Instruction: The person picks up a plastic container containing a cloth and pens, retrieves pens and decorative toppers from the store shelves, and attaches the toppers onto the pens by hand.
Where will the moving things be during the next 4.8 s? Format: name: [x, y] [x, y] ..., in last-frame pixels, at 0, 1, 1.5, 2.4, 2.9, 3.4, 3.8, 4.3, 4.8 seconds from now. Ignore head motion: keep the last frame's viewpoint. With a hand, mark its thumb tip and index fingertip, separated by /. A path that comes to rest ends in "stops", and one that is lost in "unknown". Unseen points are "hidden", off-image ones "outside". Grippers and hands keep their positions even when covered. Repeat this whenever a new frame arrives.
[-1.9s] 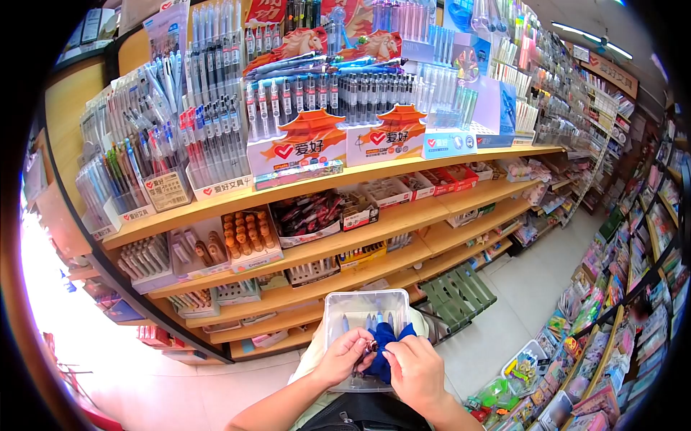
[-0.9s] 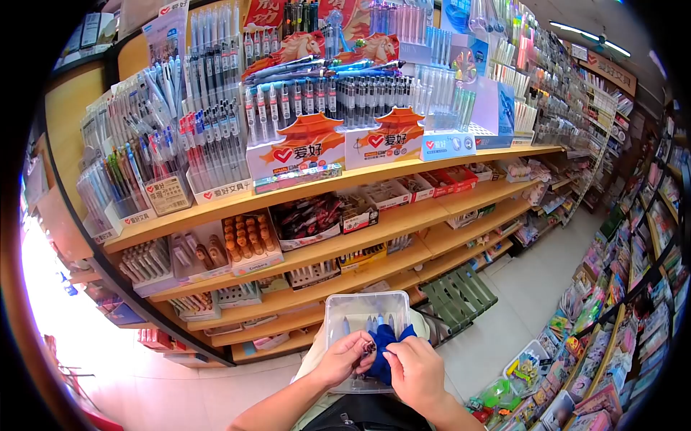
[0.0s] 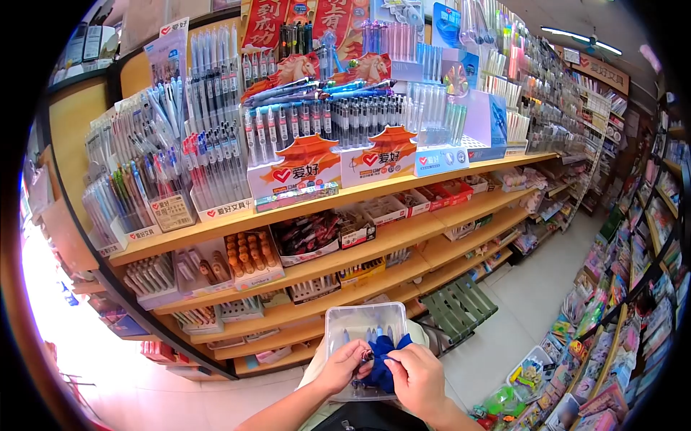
blue cloth: [383, 357] [392, 351] [400, 358] [413, 341] [407, 348] [392, 355] [386, 360] [407, 348] [380, 359]
blue-grey pen with shiny metallic top: [364, 362] [367, 359] [377, 210] [375, 84] [367, 85] stops
blue-grey pen with shiny metallic top: hidden hidden hidden hidden hidden hidden [371, 335] [393, 339] [383, 317]
left hand: [364, 347]/[369, 356] [365, 345]/[373, 350] [371, 220]/[377, 211] [374, 76]/[375, 74] [392, 292]/[399, 290] [344, 353]/[352, 352] [353, 332]/[349, 331] [389, 345]/[392, 348] [363, 326]/[381, 328]
right hand: [388, 362]/[392, 358] [382, 365]/[384, 361] [370, 380]/[374, 380] [386, 368]/[388, 369] [379, 374]/[380, 371] [375, 367]/[376, 364] [409, 341]/[405, 339] [427, 311]/[425, 306] [377, 339]/[374, 333]

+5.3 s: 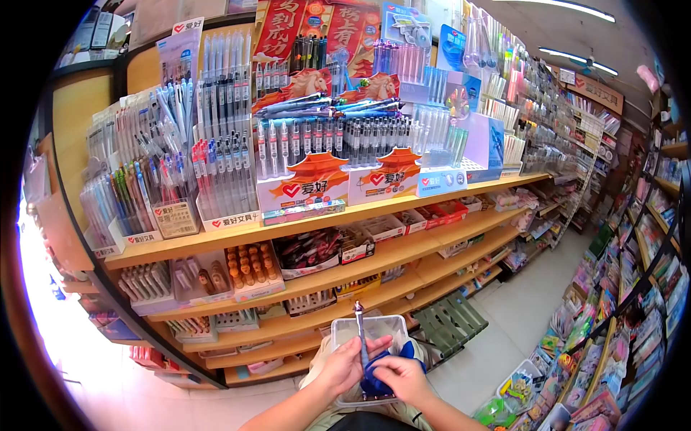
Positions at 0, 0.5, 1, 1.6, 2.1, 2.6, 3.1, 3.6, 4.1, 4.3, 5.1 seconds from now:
blue-grey pen with shiny metallic top: [363, 340] [366, 348] [358, 346] [359, 345] [357, 348] [354, 346] [365, 354] [377, 363] [381, 369] stops
left hand: [359, 337]/[372, 345] [360, 342]/[373, 339] [355, 336]/[375, 332] [353, 337]/[362, 339] [353, 340]/[361, 345] [357, 343]/[360, 340] [358, 346]/[379, 347] [372, 366]/[380, 361] [380, 374]/[383, 366] stops
right hand: [378, 367]/[374, 362] [367, 342]/[366, 337] [375, 364]/[370, 360] [375, 375]/[371, 371] [360, 395]/[356, 391] [360, 376]/[359, 372] [408, 350]/[404, 349] [398, 365]/[402, 360] [399, 374]/[400, 370] stops

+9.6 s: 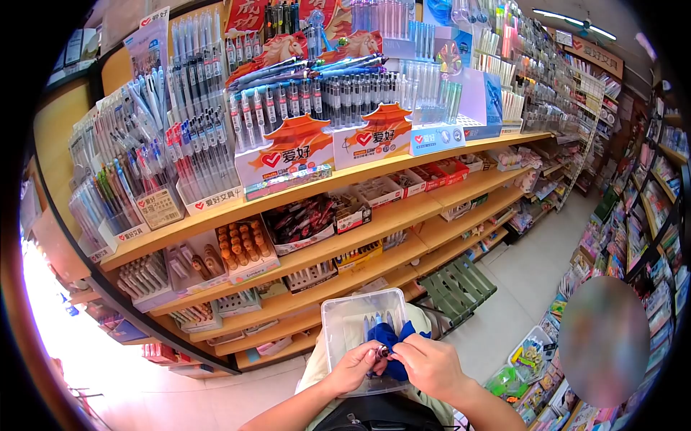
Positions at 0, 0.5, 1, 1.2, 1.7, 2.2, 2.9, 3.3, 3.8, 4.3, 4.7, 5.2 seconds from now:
left hand: [375, 351]/[389, 357] [379, 350]/[386, 356] [374, 349]/[385, 352] [377, 351]/[385, 353] [385, 361]/[388, 352] [381, 360]/[386, 354] [379, 358]/[388, 362] [387, 361]/[392, 357] [372, 356]/[381, 355] [371, 355]/[381, 356] [376, 356]/[384, 356] [378, 356]/[384, 356]

